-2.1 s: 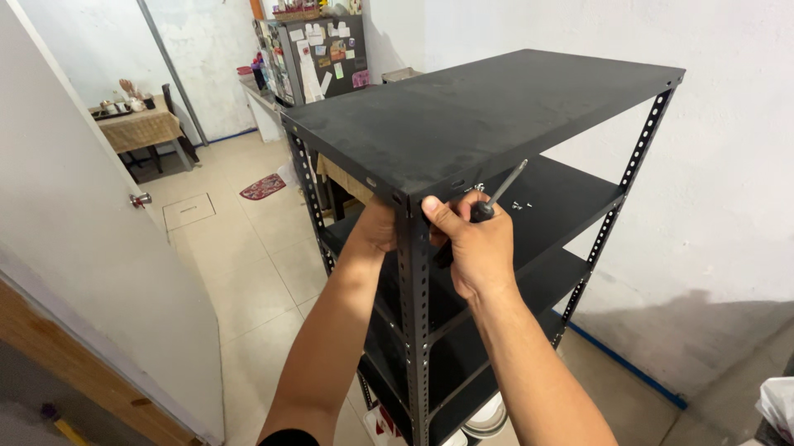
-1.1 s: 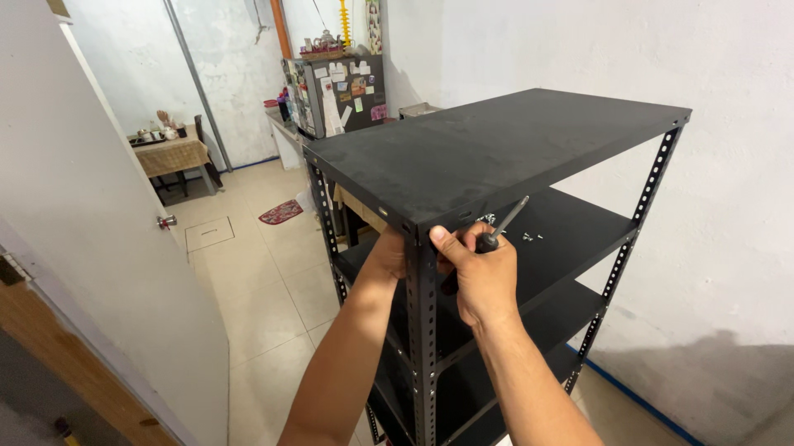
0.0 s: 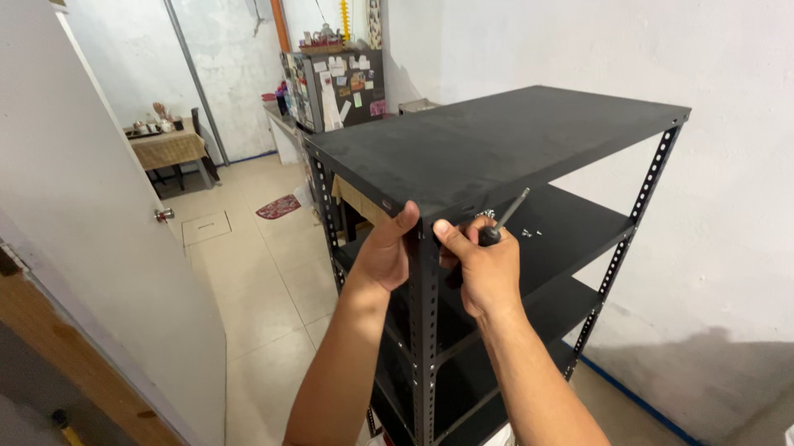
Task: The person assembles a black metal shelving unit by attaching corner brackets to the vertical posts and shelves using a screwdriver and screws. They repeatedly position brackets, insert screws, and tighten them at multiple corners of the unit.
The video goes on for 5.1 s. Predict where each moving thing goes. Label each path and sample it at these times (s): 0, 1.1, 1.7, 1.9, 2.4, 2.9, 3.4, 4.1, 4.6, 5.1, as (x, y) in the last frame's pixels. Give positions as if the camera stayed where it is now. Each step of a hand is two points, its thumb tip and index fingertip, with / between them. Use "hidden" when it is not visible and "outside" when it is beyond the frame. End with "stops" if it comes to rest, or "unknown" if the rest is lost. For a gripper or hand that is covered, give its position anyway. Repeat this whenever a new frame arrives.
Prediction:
black-handled screwdriver: (489, 235) (502, 265) (487, 273) (479, 260) (478, 263) (467, 258) (473, 260) (482, 259) (477, 240) (479, 234)
left hand: (398, 211)/(437, 215) (401, 197)/(420, 212) (398, 199)/(421, 206) (397, 195)/(421, 208) (399, 196)/(425, 206) (396, 196)/(418, 213) (398, 193)/(424, 209) (409, 195)/(429, 220) (414, 194)/(431, 215) (415, 196)/(440, 205)
right hand: (441, 222)/(474, 246) (494, 277)/(510, 255) (482, 281)/(474, 258) (475, 275)/(459, 252) (478, 265)/(467, 244) (477, 248)/(462, 246) (483, 259)/(467, 247) (485, 277)/(480, 245) (491, 272)/(477, 254) (488, 241)/(491, 228)

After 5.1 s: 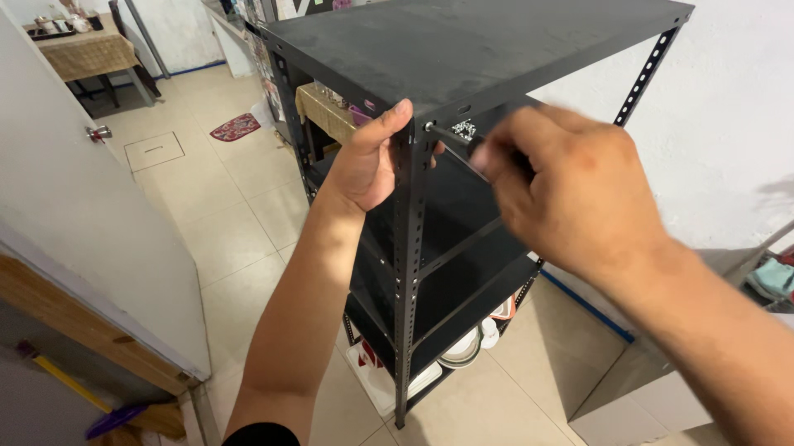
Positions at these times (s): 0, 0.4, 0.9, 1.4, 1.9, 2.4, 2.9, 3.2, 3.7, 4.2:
black-handled screwdriver: (481, 151) (489, 155) (497, 154) (510, 166) (514, 166) (493, 176) (517, 190) (609, 321) (589, 307) (560, 213)
small silver screw: (429, 126) (433, 126) (437, 130) (442, 130) (439, 135) (439, 140) (345, 90) stops
left hand: (401, 105)/(430, 117) (404, 105)/(429, 118) (409, 110)/(430, 128) (416, 108)/(438, 124) (410, 114)/(433, 140) (408, 121)/(429, 142) (393, 123)/(424, 140) (387, 212)/(374, 202) (461, 148)/(469, 141) (441, 141)/(449, 138)
right hand: (492, 159)/(497, 144) (497, 166)/(501, 152) (506, 145)/(513, 163) (500, 161)/(517, 182) (494, 137)/(510, 182) (518, 196)/(507, 152) (526, 212)/(527, 177) (599, 339)/(598, 303) (564, 308)/(580, 327) (546, 217)/(541, 198)

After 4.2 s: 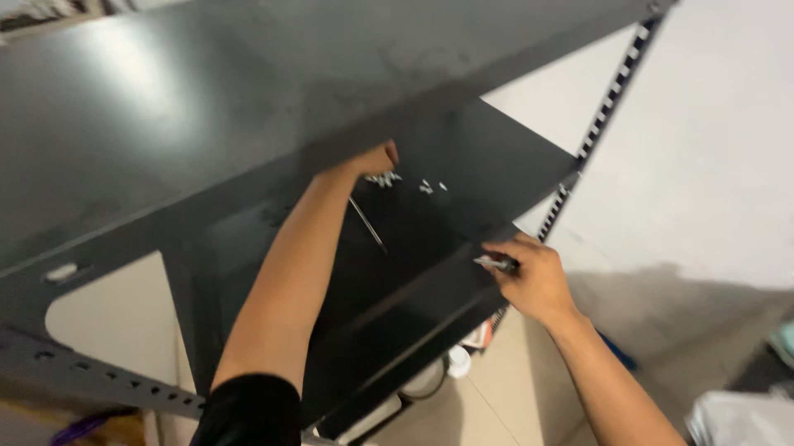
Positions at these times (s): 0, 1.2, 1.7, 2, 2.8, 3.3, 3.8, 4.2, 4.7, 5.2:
black-handled screwdriver: (507, 264) (380, 150) (383, 216) (346, 262) (371, 163) (388, 174) (436, 259) (474, 297) (466, 280) (262, 233)
small silver screw: hidden hidden (347, 231) (289, 283) (304, 237) stops
small silver screw: hidden hidden hidden hidden hidden hidden (395, 246) (408, 255) (425, 266) (229, 195)
small silver nut: hidden hidden (171, 324) (149, 345) hidden hidden hidden hidden hidden hidden
left hand: (379, 160)/(390, 155) (348, 247)/(345, 243) (166, 336)/(165, 319) (132, 361)/(134, 349) (278, 363)/(280, 350) (326, 292)/(330, 280) (380, 251)/(388, 246) (360, 195)/(367, 190) (401, 205)/(396, 197) (155, 207)/(167, 182)
right hand: (492, 268)/(486, 244) (378, 157)/(375, 149) (355, 231)/(351, 223) (302, 285)/(301, 275) (368, 169)/(368, 159) (376, 180)/(377, 169) (397, 253)/(396, 245) (440, 287)/(439, 281) (426, 271)/(423, 263) (208, 212)/(204, 203)

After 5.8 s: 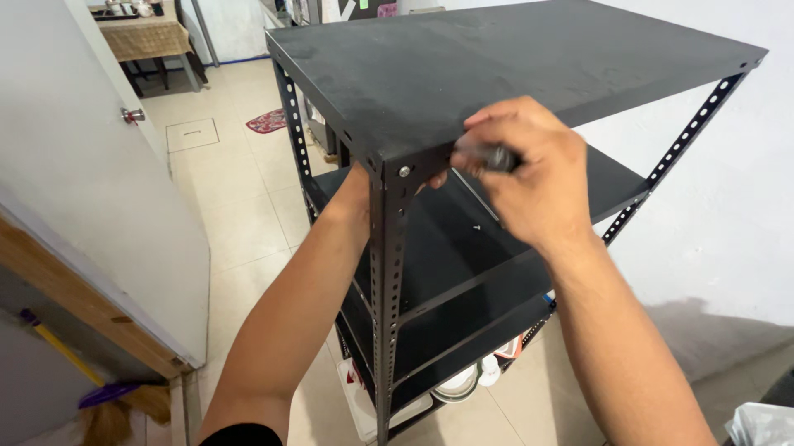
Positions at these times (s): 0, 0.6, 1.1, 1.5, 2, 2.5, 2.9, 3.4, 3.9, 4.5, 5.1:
black-handled screwdriver: (499, 157) (502, 148) (503, 153) (511, 151) (515, 160) (519, 162) (620, 218) (538, 191) (621, 179) (452, 245) (487, 266)
left hand: (428, 130)/(440, 133) (428, 123)/(444, 132) (435, 128)/(443, 138) (431, 122)/(450, 131) (447, 132)/(470, 152) (437, 133)/(462, 158) (440, 131)/(460, 150) (416, 142)/(435, 141) (373, 123)/(401, 119) (475, 252)/(479, 243) (441, 157)/(441, 152)
right hand: (462, 158)/(467, 137) (454, 149)/(472, 138) (449, 154)/(465, 141) (456, 153)/(473, 139) (461, 159)/(478, 151) (468, 161)/(485, 150) (572, 232)/(580, 199) (550, 227)/(552, 195) (623, 205)/(636, 180) (463, 250)/(448, 230) (497, 269)/(484, 251)

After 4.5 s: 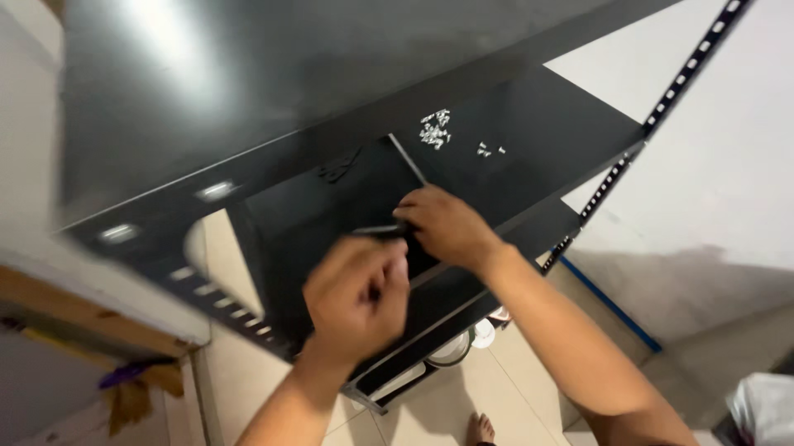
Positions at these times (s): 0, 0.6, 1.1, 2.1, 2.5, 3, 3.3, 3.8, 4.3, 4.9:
black-handled screwdriver: (404, 230) (442, 253) (527, 214) (435, 338) (382, 306) (402, 215) (368, 224) (346, 211) (355, 214) (358, 212)
small silver screw: hidden hidden (494, 207) (353, 328) (292, 307) (310, 214) (261, 233) (235, 219) hidden hidden
small silver nut: hidden hidden hidden (310, 347) (263, 296) (282, 210) (281, 205) hidden hidden hidden
left hand: (398, 255)/(400, 246) (396, 127)/(397, 120) (403, 137)/(401, 119) (310, 360)/(307, 343) (257, 310)/(259, 295) (284, 223)/(275, 204) (279, 218)/(276, 192) (277, 201)/(296, 194) (282, 205)/(297, 199) (265, 193)/(283, 189)
right hand: (417, 235)/(398, 215) (455, 254)/(438, 236) (495, 208)/(497, 200) (365, 334)/(367, 325) (316, 309)/(316, 293) (334, 220)/(339, 209) (310, 235)/(311, 227) (286, 222)/(299, 214) (293, 220)/(302, 218) (298, 221)/(309, 220)

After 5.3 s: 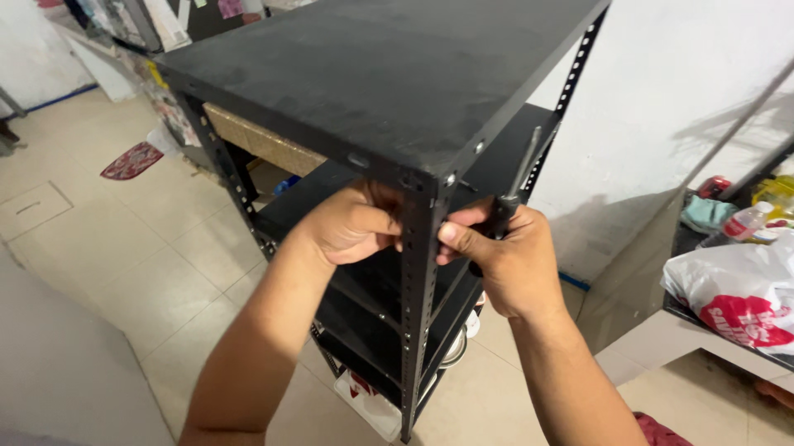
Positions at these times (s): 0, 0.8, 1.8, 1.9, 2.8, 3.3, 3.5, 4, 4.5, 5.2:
black-handled screwdriver: (506, 206) (514, 197) (511, 199) (508, 198) (512, 201) (513, 205) (513, 207) (512, 270) (503, 278) (515, 272)
small silver screw: hidden hidden hidden hidden hidden hidden (458, 222) (425, 225) (432, 233) (439, 240)
left hand: (409, 225)/(422, 213) (411, 223)/(419, 210) (428, 212)/(444, 195) (426, 215)/(443, 198) (336, 183)/(403, 170) (364, 221)/(414, 190) (434, 224)/(448, 222) (408, 234)/(414, 226) (406, 239)/(412, 229) (416, 243)/(423, 237)
right hand: (447, 227)/(453, 227) (459, 215)/(465, 212) (459, 220)/(463, 219) (456, 220)/(460, 220) (458, 221)/(464, 222) (456, 221)/(460, 224) (459, 224)/(464, 226) (497, 296)/(511, 249) (501, 300)/(511, 278) (526, 300)/(532, 262)

